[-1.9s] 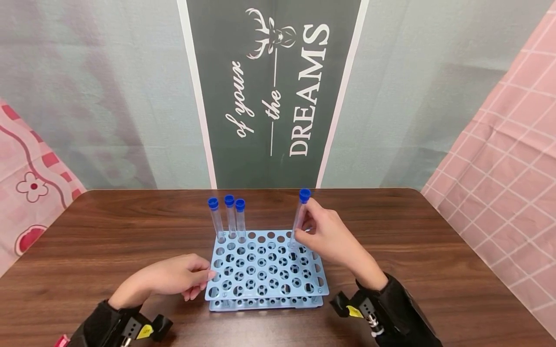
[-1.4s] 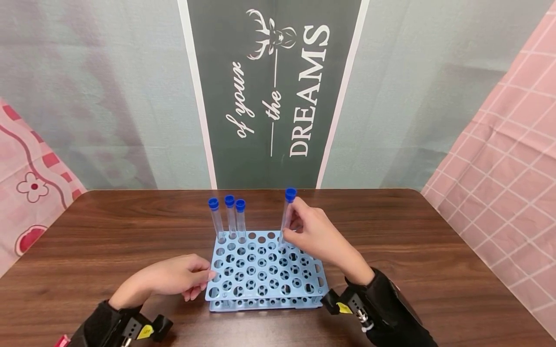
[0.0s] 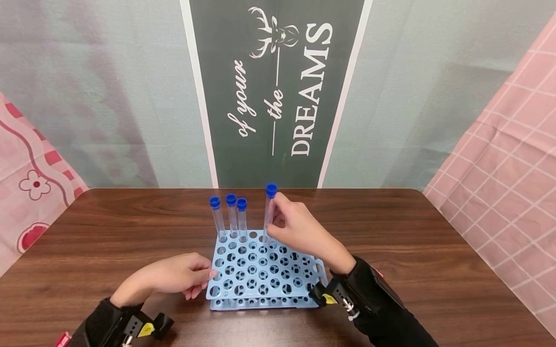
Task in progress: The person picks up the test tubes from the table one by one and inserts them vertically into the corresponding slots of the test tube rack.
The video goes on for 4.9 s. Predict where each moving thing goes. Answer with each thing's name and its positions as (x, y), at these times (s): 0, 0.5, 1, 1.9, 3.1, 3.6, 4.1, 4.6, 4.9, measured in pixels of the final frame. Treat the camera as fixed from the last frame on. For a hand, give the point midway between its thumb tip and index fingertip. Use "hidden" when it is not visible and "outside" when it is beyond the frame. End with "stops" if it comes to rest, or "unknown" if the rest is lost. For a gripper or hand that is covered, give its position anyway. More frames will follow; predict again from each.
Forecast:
clear test tube with blue cap: (268, 214) (265, 212) (262, 209) (259, 205) (255, 207) (255, 211) (255, 215) stops
right hand: (274, 223) (271, 222) (268, 218) (265, 214) (260, 215) (258, 219) (258, 221) stops

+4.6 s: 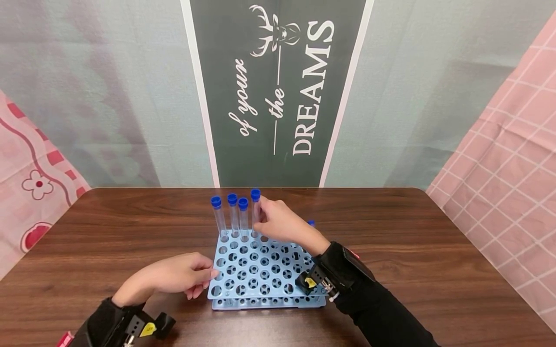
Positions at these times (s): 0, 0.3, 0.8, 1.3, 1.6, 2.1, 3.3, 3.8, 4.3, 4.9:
right hand: (259, 223) (259, 224) (260, 225) (260, 225) (259, 225) (261, 227) (275, 234) (288, 236) (297, 235) (314, 230)

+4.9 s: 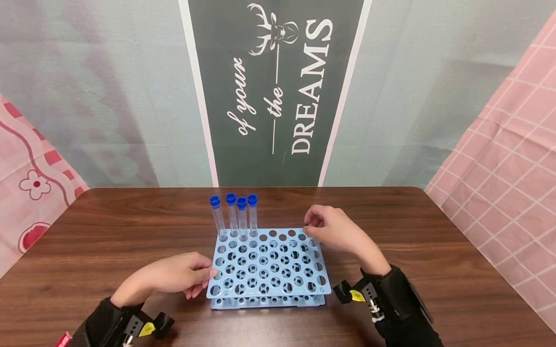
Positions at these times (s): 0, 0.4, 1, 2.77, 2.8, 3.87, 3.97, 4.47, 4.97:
right hand: (313, 229) (322, 228) (323, 232) (324, 246) stops

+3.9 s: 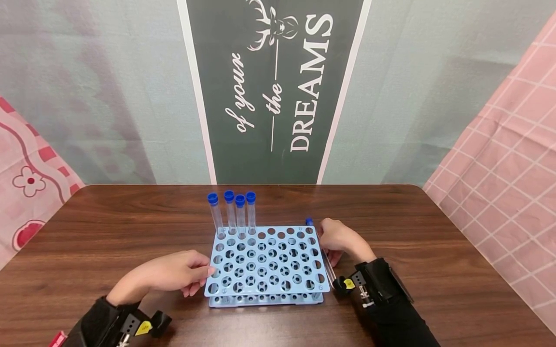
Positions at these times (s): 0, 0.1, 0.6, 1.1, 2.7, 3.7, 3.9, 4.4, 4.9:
clear test tube with blue cap: (322, 252) (322, 252) (323, 250) (326, 247) (331, 225) (320, 218) (315, 219) (311, 219) (310, 218)
right hand: (324, 248) (324, 248) (325, 246) (326, 245) (336, 218) (326, 214) (322, 215) (319, 216) (318, 217)

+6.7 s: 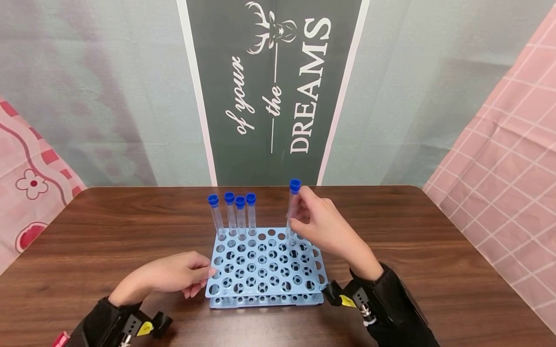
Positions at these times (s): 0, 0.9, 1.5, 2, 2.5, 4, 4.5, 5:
clear test tube with blue cap: (292, 214) (278, 209) (270, 207) (265, 209) (263, 211) (263, 219) stops
right hand: (297, 215) (284, 212) (275, 209) (270, 211) (268, 213) (266, 223) stops

